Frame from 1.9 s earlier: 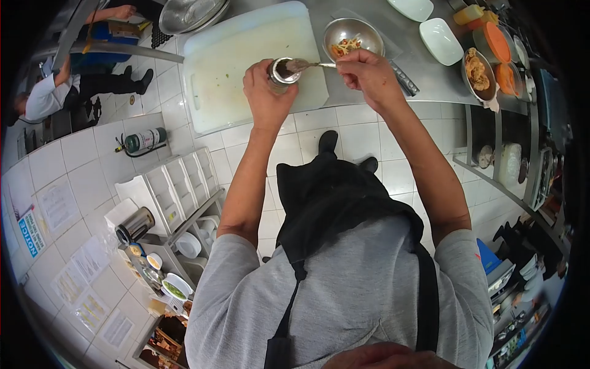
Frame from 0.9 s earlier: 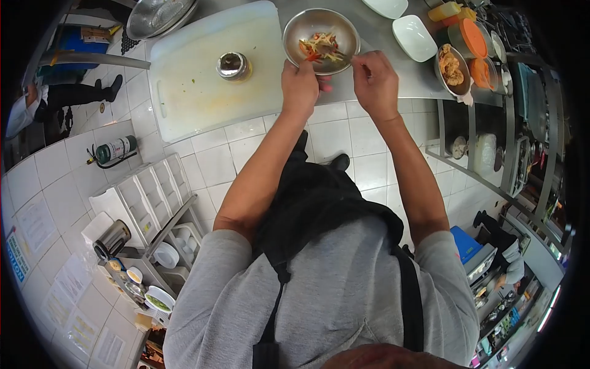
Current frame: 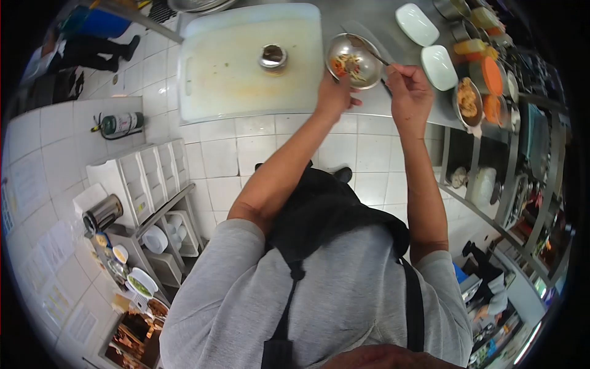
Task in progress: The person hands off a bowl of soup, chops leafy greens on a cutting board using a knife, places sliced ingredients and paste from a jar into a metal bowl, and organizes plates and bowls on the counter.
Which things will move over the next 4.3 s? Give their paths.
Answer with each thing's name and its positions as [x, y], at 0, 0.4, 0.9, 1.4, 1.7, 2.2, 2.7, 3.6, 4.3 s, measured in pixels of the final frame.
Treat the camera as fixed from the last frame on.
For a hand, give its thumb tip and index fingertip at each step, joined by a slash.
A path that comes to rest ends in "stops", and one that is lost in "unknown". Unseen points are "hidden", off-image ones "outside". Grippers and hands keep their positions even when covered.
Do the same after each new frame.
small glass jar of dark paste: [273, 57] [273, 57] [269, 57] [492, 122] [525, 132] [521, 68] hidden hidden hidden
metal spoon: [371, 52] [283, 51] hidden hidden hidden hidden hidden hidden hidden
left hand: [345, 74]/[343, 72] [283, 100]/[259, 89] [285, 66]/[261, 46] [487, 137]/[491, 100] [521, 143]/[526, 111] [528, 146]/[525, 127] [498, 138]/[494, 132] outside outside
right hand: [389, 69]/[389, 68] [302, 58]/[298, 48] [408, 151]/[416, 127] [492, 150]/[497, 122] [524, 141]/[525, 123] [518, 67]/[522, 67] [503, 66]/[503, 61] [478, 121]/[478, 114] [447, 142]/[447, 135]

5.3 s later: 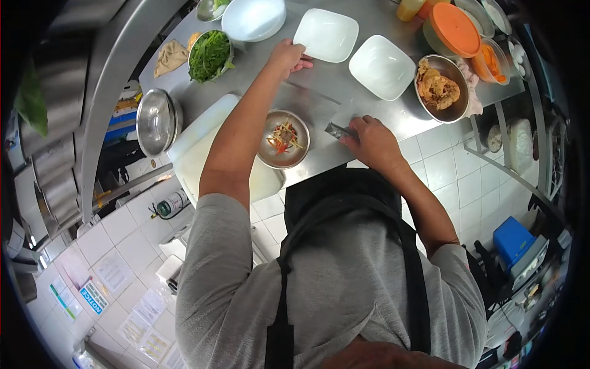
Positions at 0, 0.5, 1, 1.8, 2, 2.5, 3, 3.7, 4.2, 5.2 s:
left hand: [307, 45]/[304, 46] [250, 81]/[248, 83] [275, 68]/[271, 66] [415, 135]/[410, 128] [413, 176]/[410, 166] [376, 209]/[366, 202] [409, 145]/[397, 131] [382, 47]/[373, 38] [402, 91]/[395, 89] [385, 181]/[382, 177]
right hand: [346, 140]/[356, 128] [301, 142]/[310, 133] [307, 138]/[316, 135] [437, 191]/[441, 181] [432, 219]/[435, 211] [430, 223]/[432, 220] [424, 218]/[426, 215] [427, 206]/[429, 204] [420, 83]/[419, 80] [432, 98]/[433, 90]

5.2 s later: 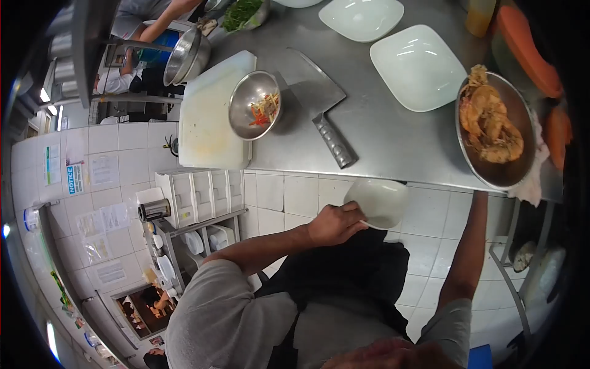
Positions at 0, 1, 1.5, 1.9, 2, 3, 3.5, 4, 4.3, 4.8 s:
small metal bowl with sliced ingredients: [254, 105] [254, 105] [254, 105] [254, 105] [254, 105] [247, 19] [253, 21] stops
small white dish: [376, 203] [216, 40] [238, 30] [242, 17] [240, 18] [258, 26] stops
white square bowl: hidden [362, 201] [352, 179] [357, 186] [356, 187] [320, 141] [272, 112] [259, 87] [260, 105] [262, 100]
left hand: [366, 228]/[365, 221] [217, 59]/[220, 58] [242, 46]/[245, 45] [250, 37]/[251, 33] [247, 35]/[247, 29] [221, 37]/[220, 40] [209, 55]/[227, 55] [250, 85]/[260, 87] [248, 91]/[256, 89] [252, 85]/[257, 70]
right hand: [484, 166]/[489, 158] [395, 228]/[402, 212] [381, 192]/[389, 178] [386, 200]/[393, 186] [384, 199]/[391, 185] [354, 152]/[360, 137] [305, 117]/[314, 106] [297, 101]/[312, 91] [391, 138]/[402, 138] [427, 152]/[445, 160]

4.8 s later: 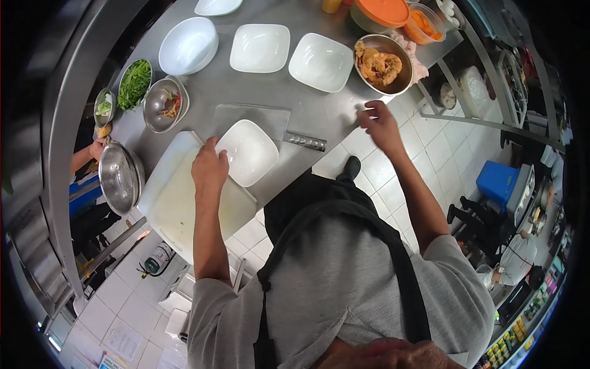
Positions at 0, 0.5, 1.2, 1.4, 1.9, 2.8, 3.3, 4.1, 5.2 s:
steel cleaver: [267, 125] [267, 125] [267, 125] [267, 125] [267, 125] [249, 160] [203, 163] stops
white square bowl: [259, 48] [259, 48] [228, 83] [224, 83] [212, 103] hidden hidden hidden hidden
white square bowl: [321, 62] [318, 59] [287, 52] [274, 47] [231, 71] [221, 87] stops
white square bowl: [247, 152] [248, 153] [248, 153] [248, 153] [248, 153] [158, 216] [190, 255] [209, 291] [180, 317]
pink cloth: [413, 59] [413, 59] [413, 59] [413, 59] [413, 59] [413, 59] [413, 59] [396, 116] [164, 249]
left hand: [223, 150]/[215, 138] [256, 85]/[251, 66] [232, 111]/[226, 107] [242, 111]/[228, 110] [198, 105]/[191, 106] [153, 231]/[150, 226] [188, 269]/[186, 267] [211, 303]/[209, 301] [181, 320]/[179, 317]
right hand: [362, 106]/[368, 102] [331, 82]/[337, 83] [312, 63]/[315, 60] [301, 52]/[303, 50] [263, 68]/[269, 60] [297, 181]/[277, 173] [268, 162]/[255, 150] [406, 117]/[396, 104] [169, 250]/[162, 241]

